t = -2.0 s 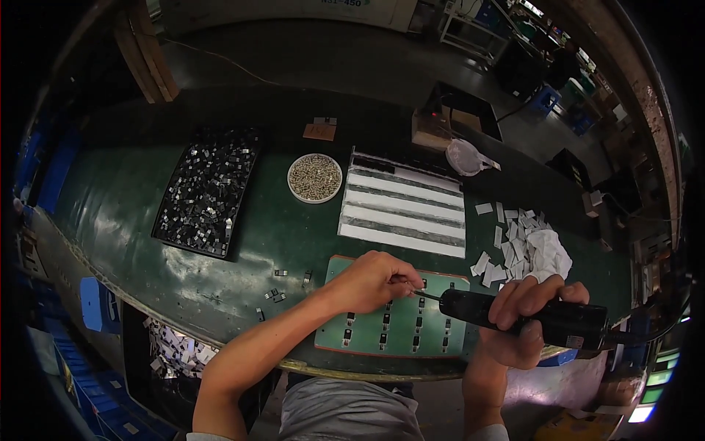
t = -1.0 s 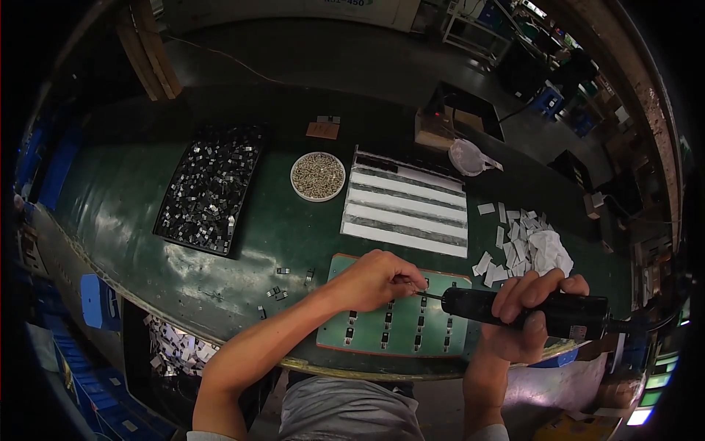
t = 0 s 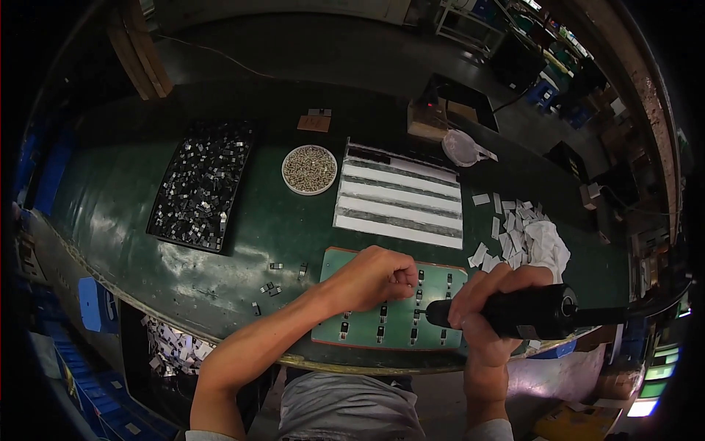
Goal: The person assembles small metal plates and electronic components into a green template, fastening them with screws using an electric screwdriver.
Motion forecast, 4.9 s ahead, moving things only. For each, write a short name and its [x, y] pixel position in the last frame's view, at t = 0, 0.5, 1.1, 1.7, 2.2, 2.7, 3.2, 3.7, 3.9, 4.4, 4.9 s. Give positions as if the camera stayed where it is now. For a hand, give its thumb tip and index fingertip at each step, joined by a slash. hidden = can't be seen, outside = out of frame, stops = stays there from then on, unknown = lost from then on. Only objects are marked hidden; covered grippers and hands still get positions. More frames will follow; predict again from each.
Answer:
black electric screwdriver: [507, 313] [530, 320] [531, 318] [509, 343] [503, 355] [534, 324] [529, 320] [545, 268] [542, 263] [535, 258] [537, 300]
left hand: [408, 294]/[408, 284] [410, 302]/[409, 293] [407, 308]/[415, 296] [408, 301]/[418, 292] [413, 306]/[426, 293] [410, 310]/[432, 292] [413, 309]/[433, 291] [419, 295]/[418, 284] [420, 297]/[417, 286] [415, 292]/[426, 284] [414, 291]/[431, 273]
right hand: [455, 322]/[505, 287] [542, 326]/[580, 282] [536, 322]/[573, 277] [486, 352]/[536, 313] [438, 368]/[502, 332] [548, 334]/[583, 288] [524, 328]/[565, 283] [542, 256]/[573, 230] [537, 249]/[564, 223] [512, 247]/[547, 223] [551, 305]/[580, 261]

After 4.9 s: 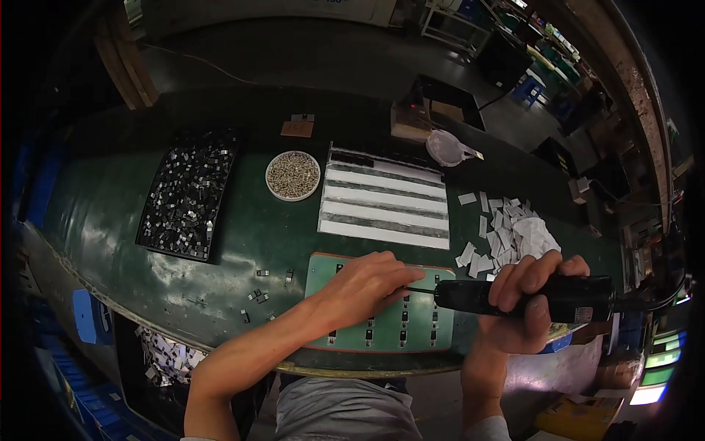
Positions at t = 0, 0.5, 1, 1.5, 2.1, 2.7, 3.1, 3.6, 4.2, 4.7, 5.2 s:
black electric screwdriver: [524, 299] [533, 286] [524, 279] [532, 314] [539, 325] [541, 327] [542, 329] [541, 325] [534, 327] [531, 327] [535, 319]
left hand: [402, 293]/[418, 274] [406, 297]/[419, 276] [386, 264]/[391, 247] [302, 188]/[310, 172] [293, 168]/[294, 165] [294, 158]/[297, 152] [313, 176]/[318, 163] [410, 295]/[428, 277] [405, 305]/[425, 289] [410, 307]/[427, 292] [407, 307]/[423, 295]
right hand: [539, 303]/[568, 257] [524, 278]/[560, 245] [503, 269]/[539, 243] [517, 314]/[556, 281] [530, 327]/[562, 293] [534, 328]/[564, 295] [536, 328]/[571, 299] [548, 330]/[582, 297] [531, 334]/[570, 299] [525, 335]/[564, 297] [520, 316]/[554, 283]

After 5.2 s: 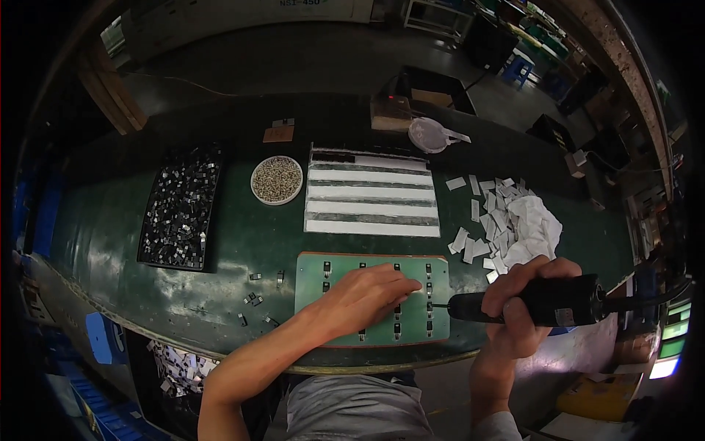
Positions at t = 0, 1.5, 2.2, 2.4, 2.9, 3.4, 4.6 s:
black electric screwdriver: [528, 303] [529, 325] [528, 301] [523, 299] [514, 296] [523, 324] [517, 332]
left hand: [401, 299]/[415, 286] [410, 313]/[413, 307] [411, 311]/[410, 298] [407, 312]/[402, 301] [407, 308]/[414, 298] [407, 311]/[426, 289] [403, 315]/[420, 300]
right hand: [511, 300]/[546, 262] [532, 337]/[569, 291] [514, 296]/[547, 259] [505, 296]/[542, 258] [467, 295]/[516, 261] [526, 335]/[565, 287] [509, 346]/[550, 295]

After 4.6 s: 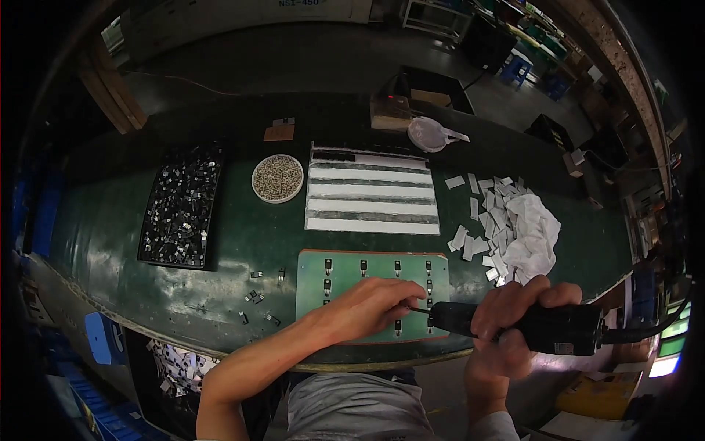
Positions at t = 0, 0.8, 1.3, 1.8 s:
black electric screwdriver: [518, 325] [521, 316] [510, 333] [507, 224]
left hand: [403, 312]/[420, 297] [402, 301]/[421, 287] [295, 184]/[301, 167] [309, 241]/[304, 195]
right hand: [510, 339]/[549, 289] [488, 316]/[540, 280] [468, 348]/[512, 309] [476, 217]/[511, 186]

